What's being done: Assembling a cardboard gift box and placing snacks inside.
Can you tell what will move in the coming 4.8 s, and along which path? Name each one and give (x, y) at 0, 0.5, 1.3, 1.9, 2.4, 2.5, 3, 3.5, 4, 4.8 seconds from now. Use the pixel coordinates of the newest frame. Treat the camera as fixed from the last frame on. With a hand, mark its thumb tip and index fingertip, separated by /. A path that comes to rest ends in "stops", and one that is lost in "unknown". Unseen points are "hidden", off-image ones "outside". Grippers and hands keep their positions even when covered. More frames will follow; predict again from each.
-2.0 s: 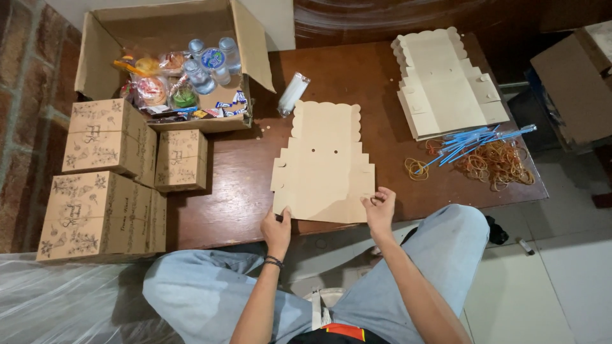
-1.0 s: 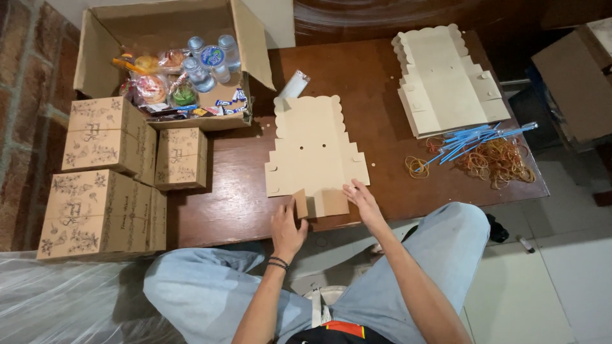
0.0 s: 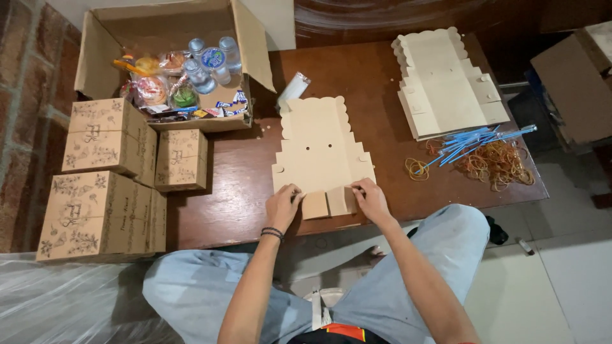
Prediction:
left hand: (302, 195)/(300, 194) (303, 193)/(298, 194) (305, 212)/(303, 199) (306, 221)/(305, 215) (303, 219)/(275, 200) (305, 219)/(265, 198) (304, 218)/(267, 190) (303, 216)/(276, 190) (306, 214)/(293, 196) (308, 218)/(300, 175)
right hand: (353, 190)/(350, 186) (356, 187)/(352, 179) (349, 207)/(349, 194) (349, 218)/(349, 211) (351, 209)/(362, 188) (351, 210)/(374, 181) (352, 210)/(382, 177) (350, 210)/(366, 175) (348, 209)/(359, 182) (340, 212)/(350, 169)

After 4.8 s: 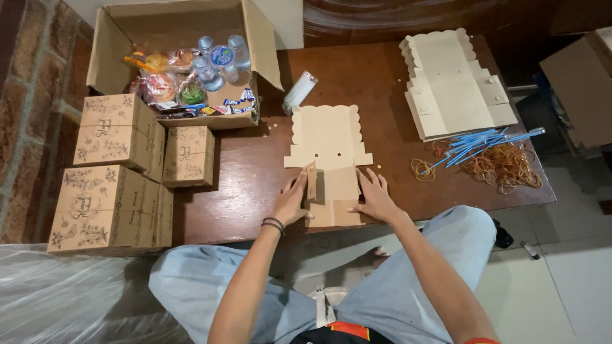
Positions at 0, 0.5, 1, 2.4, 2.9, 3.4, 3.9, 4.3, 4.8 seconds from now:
die-cut cardboard gift box blank: (329, 168) (329, 168) (329, 169) (326, 171) (326, 171) (326, 171) (326, 179) stops
left hand: (313, 218)/(306, 174) (316, 221)/(307, 170) (315, 221)/(309, 174) (314, 220)/(310, 207) (312, 221)/(309, 208) (311, 222)/(308, 208) (308, 217)/(309, 211) (306, 210)/(305, 211) (304, 206)/(280, 184)
right hand: (344, 213)/(356, 169) (347, 214)/(354, 167) (347, 213)/(351, 168) (348, 221)/(361, 197) (353, 216)/(359, 201) (356, 203)/(354, 185) (356, 211)/(349, 197) (352, 210)/(350, 204) (351, 205)/(371, 180)

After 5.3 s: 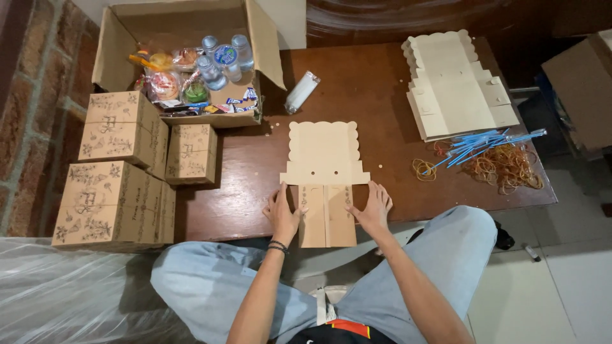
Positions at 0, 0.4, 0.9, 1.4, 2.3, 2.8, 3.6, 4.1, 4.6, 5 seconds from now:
left hand: (304, 210)/(284, 183) (307, 210)/(282, 181) (306, 211)/(294, 176) (307, 202)/(303, 168) (308, 210)/(307, 162) (309, 207)/(306, 174) (306, 206)/(305, 188) (306, 194)/(302, 191) (300, 199)/(296, 174) (304, 201)/(304, 189)
right hand: (346, 207)/(369, 182) (344, 206)/(364, 177) (342, 208)/(353, 181) (340, 209)/(352, 171) (339, 211)/(350, 164) (340, 210)/(349, 176) (341, 207)/(349, 188) (347, 186)/(350, 174) (343, 187)/(358, 169) (343, 195)/(356, 172)

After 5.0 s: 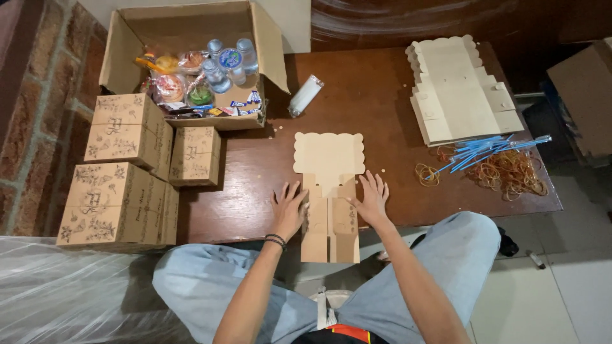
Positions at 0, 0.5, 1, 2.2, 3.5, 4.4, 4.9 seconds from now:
die-cut cardboard gift box blank: (329, 197) (330, 196) (331, 196) (330, 195) (331, 194) (331, 193) (332, 184)
left hand: (307, 205)/(308, 193) (305, 187)/(300, 181) (304, 190)/(294, 168) (307, 183)/(307, 148) (310, 186)/(309, 159) (307, 233)/(289, 199) (313, 248)/(313, 214)
right hand: (347, 199)/(360, 177) (349, 190)/(356, 174) (345, 191)/(367, 160) (343, 190)/(349, 145) (342, 187)/(348, 159) (359, 225)/(371, 190) (352, 253)/(348, 213)

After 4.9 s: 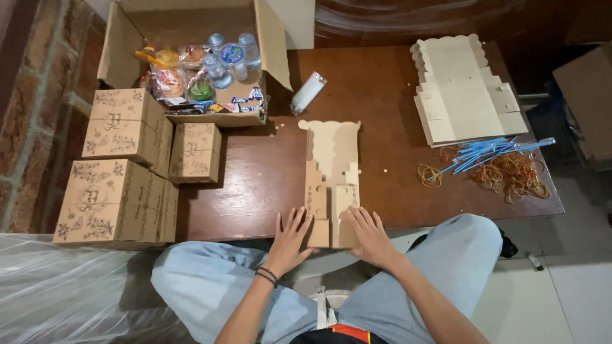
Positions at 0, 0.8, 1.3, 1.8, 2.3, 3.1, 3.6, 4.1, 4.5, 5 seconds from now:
die-cut cardboard gift box blank: (332, 184) (330, 174) stops
left hand: (312, 249)/(312, 215) (311, 233)/(324, 217) (307, 235)/(318, 212) (307, 238)/(317, 214) (305, 235)/(317, 213) (315, 236)/(315, 211) (314, 211)/(309, 212) (317, 209)/(309, 214) stops
right hand: (351, 254)/(347, 213) (352, 237)/(344, 216) (356, 236)/(351, 216) (350, 236)/(339, 211) (344, 238)/(334, 219) (354, 234)/(352, 209) (361, 212)/(357, 206) (362, 212)/(364, 209) (357, 208)/(363, 211) (355, 203)/(362, 207)

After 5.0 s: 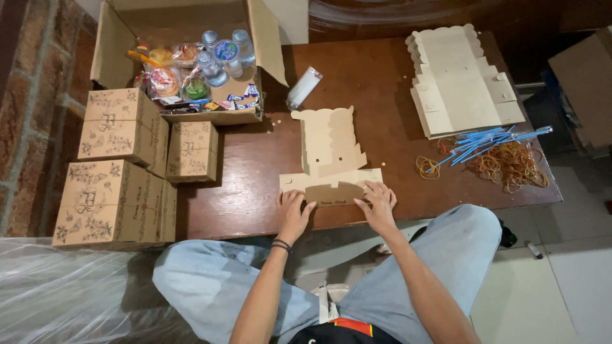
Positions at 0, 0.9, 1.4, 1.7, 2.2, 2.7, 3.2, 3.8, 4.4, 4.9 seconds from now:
right hand: (354, 199)/(362, 203) (350, 199)/(364, 184) (312, 224)/(308, 207) (324, 224)/(322, 207) (351, 220)/(352, 204) (346, 211)/(348, 197) (328, 178)/(337, 157) (327, 166)/(326, 149) (315, 170)/(301, 162) (355, 155)/(372, 134)

